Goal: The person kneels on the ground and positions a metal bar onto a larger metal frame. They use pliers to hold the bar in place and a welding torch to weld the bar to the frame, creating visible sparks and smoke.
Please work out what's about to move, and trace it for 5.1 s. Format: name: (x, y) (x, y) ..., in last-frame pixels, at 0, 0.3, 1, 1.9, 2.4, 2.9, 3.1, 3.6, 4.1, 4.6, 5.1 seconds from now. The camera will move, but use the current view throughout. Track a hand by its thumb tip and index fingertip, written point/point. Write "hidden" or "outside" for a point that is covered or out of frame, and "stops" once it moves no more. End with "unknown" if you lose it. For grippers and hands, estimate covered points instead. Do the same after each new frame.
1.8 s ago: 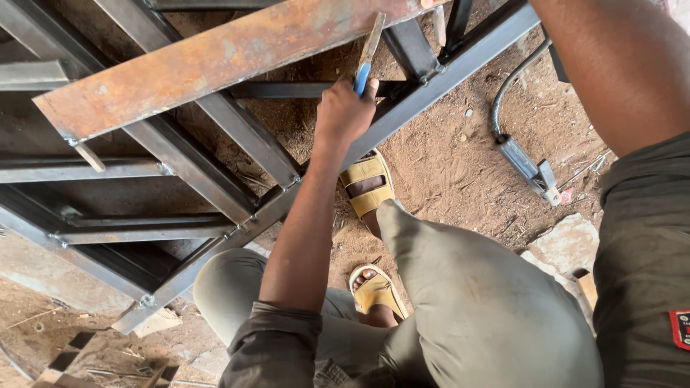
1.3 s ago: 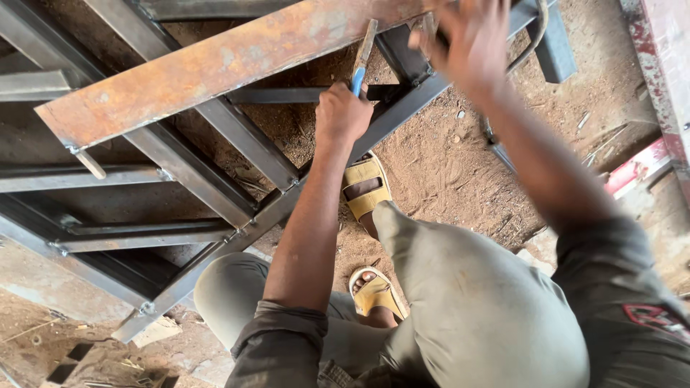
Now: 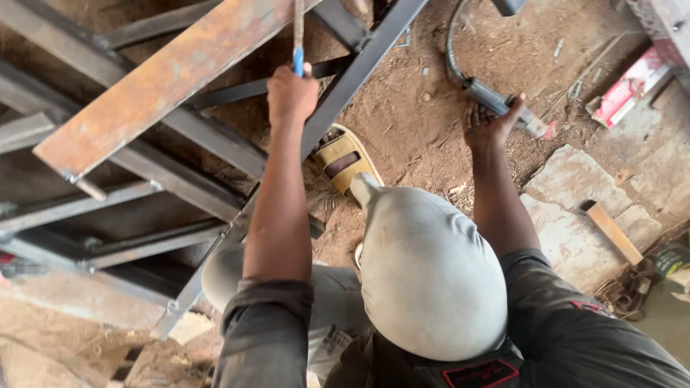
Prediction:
blue-handled pliers: (299, 51) (296, 52) (303, 52) (305, 51) (305, 52) (306, 53) (307, 53) (308, 52) (311, 53) (311, 52) (317, 54)
welding electrode holder with cable: (505, 108) (562, 103) (435, 136) (418, 107) (415, 102) (412, 101) (412, 103) (413, 100) (412, 102) (414, 106) (521, 155)
left hand: (305, 66)/(288, 77) (304, 65)/(288, 76) (309, 67)/(296, 77) (310, 70)/(298, 80) (310, 69)/(298, 80) (311, 72)/(298, 80) (311, 72)/(303, 79) (312, 69)/(300, 80) (315, 68)/(303, 79) (317, 69)/(308, 80) (324, 69)/(315, 85)
right hand: (529, 93)/(486, 98) (594, 108)/(552, 89) (426, 171)/(466, 126) (410, 159)/(446, 129) (411, 157)/(450, 128) (411, 159)/(450, 130) (411, 158)/(450, 129) (412, 155)/(450, 127) (411, 156)/(445, 126) (413, 153)/(450, 121) (556, 144)/(529, 146)

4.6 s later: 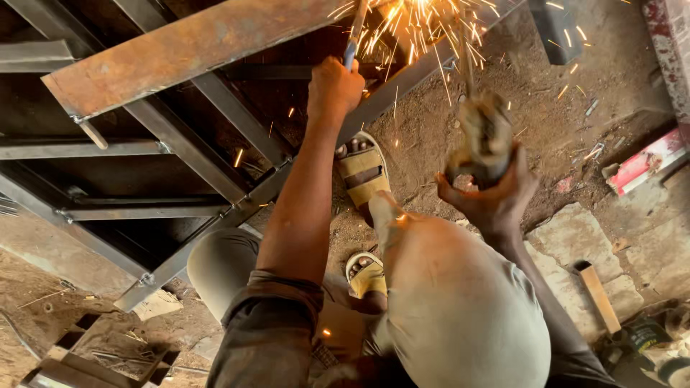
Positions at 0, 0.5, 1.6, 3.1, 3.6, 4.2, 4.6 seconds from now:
blue-handled pliers: (351, 45) (358, 49) (308, 67) (309, 43) (307, 39) (302, 38) (301, 37)
welding electrode holder with cable: (485, 140) (554, 197) (497, 177) (441, 135) (430, 130) (425, 124) (423, 124)
rusty flat metal bar: (222, 34) (233, 35) (220, 46) (212, 25) stops
left hand: (354, 64)/(341, 73) (362, 66)/(348, 80) (312, 68)/(314, 103) (316, 69)/(307, 73) (314, 65)/(307, 71) (309, 68)/(312, 75) (308, 65)/(312, 81)
right hand: (442, 174)/(489, 151) (580, 192)/(549, 187) (520, 178)/(495, 180) (400, 168)/(447, 124) (389, 158)/(434, 125) (385, 152)/(426, 120) (380, 154)/(422, 117)

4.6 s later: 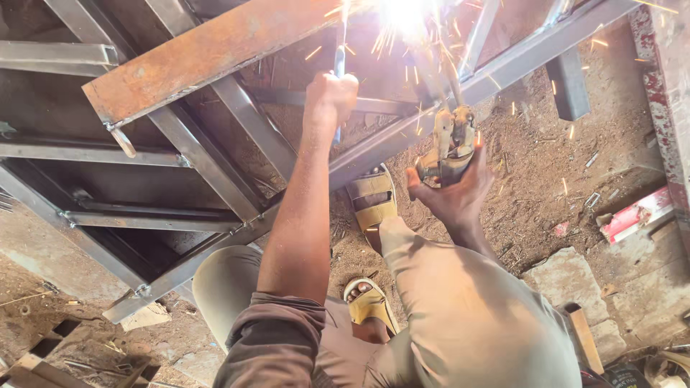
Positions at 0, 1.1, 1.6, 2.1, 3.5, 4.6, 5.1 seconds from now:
welding electrode holder with cable: (455, 145) (455, 140) (456, 135) (453, 134) (448, 133) (445, 129) (444, 128)
right hand: (410, 170)/(455, 138) (411, 166)/(455, 139) (410, 162)/(455, 137) (410, 163)/(452, 132) (403, 164)/(448, 134) (402, 161)/(444, 129) (401, 161)/(442, 129)

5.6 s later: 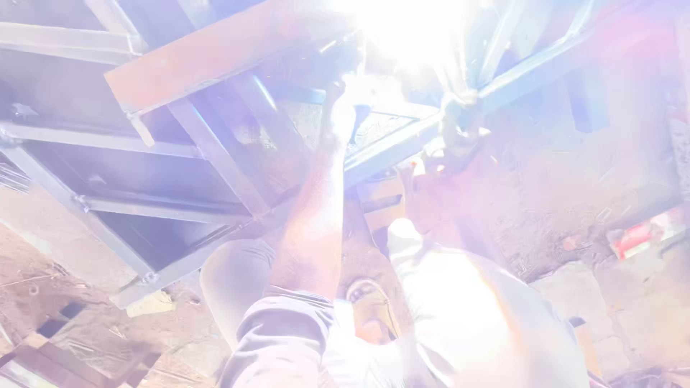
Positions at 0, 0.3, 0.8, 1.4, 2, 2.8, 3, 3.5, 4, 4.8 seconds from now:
blue-handled pliers: (361, 57) (363, 59) (328, 72) (326, 73) (323, 69) (325, 75) (325, 76) (328, 72) stops
welding electrode holder with cable: (461, 131) (478, 150) (457, 158) (437, 154) (422, 154) (415, 153) (413, 151) (413, 148) (413, 146) (415, 142)
rusty flat metal bar: (275, 28) (279, 28) (266, 38) (265, 43) (260, 45) (243, 49) (252, 48) stops
left hand: (364, 82)/(354, 86) (367, 85)/(357, 89) (340, 88)/(338, 104) (335, 94)/(329, 105) (334, 97)/(334, 105) (331, 94)/(332, 102) (333, 92)/(336, 102) (339, 95)/(340, 101) (339, 91)/(340, 99) (338, 88)/(339, 100)
right hand: (420, 161)/(466, 131) (425, 169)/(479, 133) (408, 181)/(454, 145) (399, 178)/(439, 142) (389, 179)/(429, 145) (382, 180)/(421, 145) (383, 180)/(420, 144) (381, 178)/(419, 141) (381, 177)/(419, 141) (384, 170)/(420, 135)

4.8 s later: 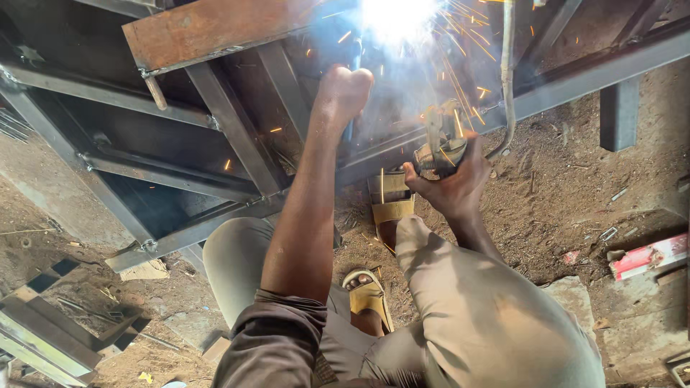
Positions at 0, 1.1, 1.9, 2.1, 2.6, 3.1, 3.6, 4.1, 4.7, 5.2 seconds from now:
welding electrode holder with cable: (443, 140) (448, 131) (449, 128) (451, 126) (451, 126) (453, 124) (453, 121) (453, 119) (454, 117) (478, 144)
left hand: (367, 73)/(366, 85) (365, 72)/(363, 88) (368, 80)/(364, 95) (363, 76)/(362, 92) (363, 76)/(363, 89) (363, 80)/(361, 93) (365, 85)/(364, 91) (361, 78)/(358, 93) (362, 78)/(360, 94) (356, 85)/(349, 92)
right hand: (406, 165)/(450, 133) (408, 158)/(452, 127) (409, 155)/(455, 124) (410, 157)/(455, 126) (410, 158)/(453, 125) (411, 154)/(456, 122) (411, 153)/(455, 121) (412, 151)/(457, 120) (414, 147)/(458, 120) (421, 169)/(485, 125)

